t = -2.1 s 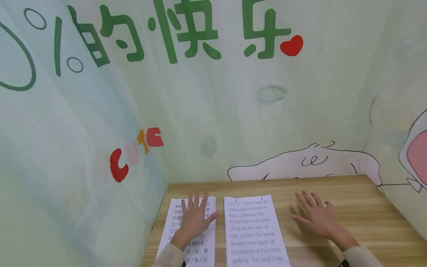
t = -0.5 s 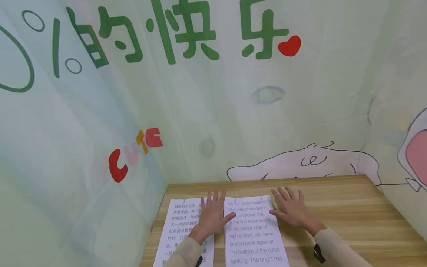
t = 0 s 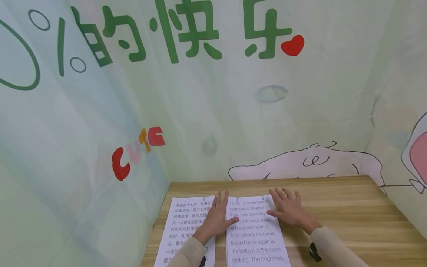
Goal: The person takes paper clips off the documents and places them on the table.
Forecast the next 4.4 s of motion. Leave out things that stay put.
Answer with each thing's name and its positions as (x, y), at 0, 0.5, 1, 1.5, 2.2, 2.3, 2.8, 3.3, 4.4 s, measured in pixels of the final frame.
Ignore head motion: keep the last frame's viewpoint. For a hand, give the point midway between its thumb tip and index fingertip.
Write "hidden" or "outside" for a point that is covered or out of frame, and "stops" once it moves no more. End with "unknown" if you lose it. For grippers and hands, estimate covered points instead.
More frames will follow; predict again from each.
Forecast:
small paper clip: (262, 198) (262, 198) (262, 198) (262, 198) (262, 198) (262, 198) hidden hidden (272, 191)
small paper clip: (237, 200) (237, 200) (237, 200) (237, 200) (237, 199) (238, 199) (240, 193) stops
right hand: (260, 198) (255, 199) (253, 201) (253, 202) (252, 203) (252, 202) (257, 194) (259, 194) (260, 189)

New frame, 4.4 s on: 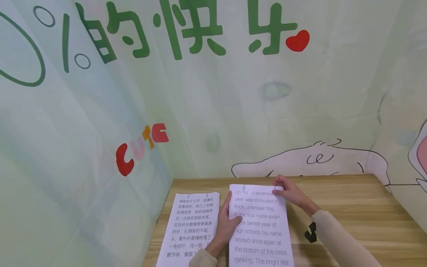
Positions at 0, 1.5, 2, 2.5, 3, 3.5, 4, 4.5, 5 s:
small paper clip: (275, 188) (278, 184) (281, 184) (289, 189) (293, 200) (293, 207) stops
right hand: (263, 186) (268, 182) (271, 180) (277, 186) (282, 200) (282, 206) (282, 206) (281, 204) (277, 187)

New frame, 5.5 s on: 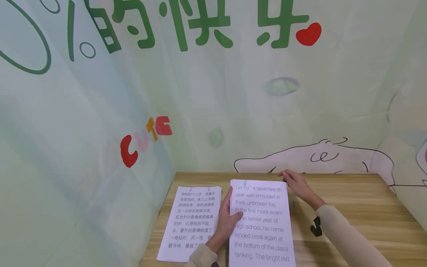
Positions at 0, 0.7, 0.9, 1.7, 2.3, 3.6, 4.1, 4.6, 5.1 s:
small paper clip: (245, 182) (250, 184) (250, 184) (252, 183) (253, 183) (256, 182) (256, 177) (258, 176) (262, 176)
left hand: (229, 198) (233, 199) (233, 199) (235, 198) stops
right hand: (271, 173) (264, 167) (260, 167) (242, 180) (242, 182) (246, 181) (247, 176) (248, 173) (251, 174)

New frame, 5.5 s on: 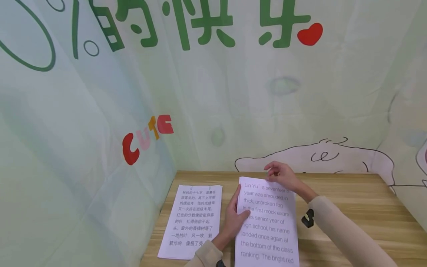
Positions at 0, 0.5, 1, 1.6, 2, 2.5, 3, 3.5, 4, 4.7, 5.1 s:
English-text paper stack: (266, 223) (265, 224) (263, 223) (261, 223) (261, 223) (261, 223) (260, 224) (259, 224) (259, 226) (257, 227) (255, 228)
small paper clip: (268, 175) (277, 175) (285, 175) (293, 181) (297, 187) (298, 195) (298, 201) stops
left hand: (237, 196) (236, 196) (234, 196) (232, 196) (231, 196) (230, 197) (230, 197) (229, 197) (230, 199) stops
right hand: (257, 173) (266, 171) (273, 173) (282, 179) (286, 184) (289, 192) (289, 199) stops

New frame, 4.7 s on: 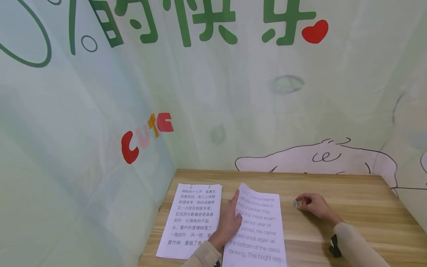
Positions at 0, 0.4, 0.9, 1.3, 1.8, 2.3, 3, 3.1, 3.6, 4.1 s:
left hand: (230, 200) (230, 201) (229, 206) (228, 209) (208, 201) (179, 202) (172, 203) (172, 203) (169, 201) (172, 195)

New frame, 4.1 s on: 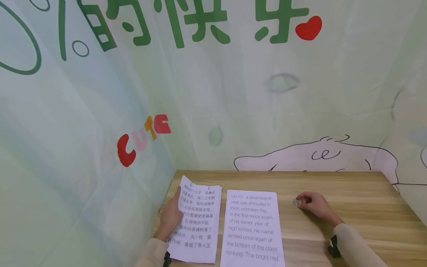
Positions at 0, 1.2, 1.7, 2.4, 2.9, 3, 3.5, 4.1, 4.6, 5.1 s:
Chinese-text paper stack: (195, 219) (207, 205) (229, 213) (246, 218) (255, 222) (257, 223) (257, 223) (259, 224) stops
small paper clip: (209, 188) (221, 164) (243, 171) (258, 174) (267, 179) (268, 180) (268, 180) (271, 182) stops
left hand: (171, 196) (177, 186) (199, 192) (213, 197) (221, 202) (222, 203) (223, 203) stops
right hand: (288, 202) (288, 201) (288, 202) (288, 201) (288, 201) (288, 198) (284, 176) (265, 175) (261, 182) (262, 180)

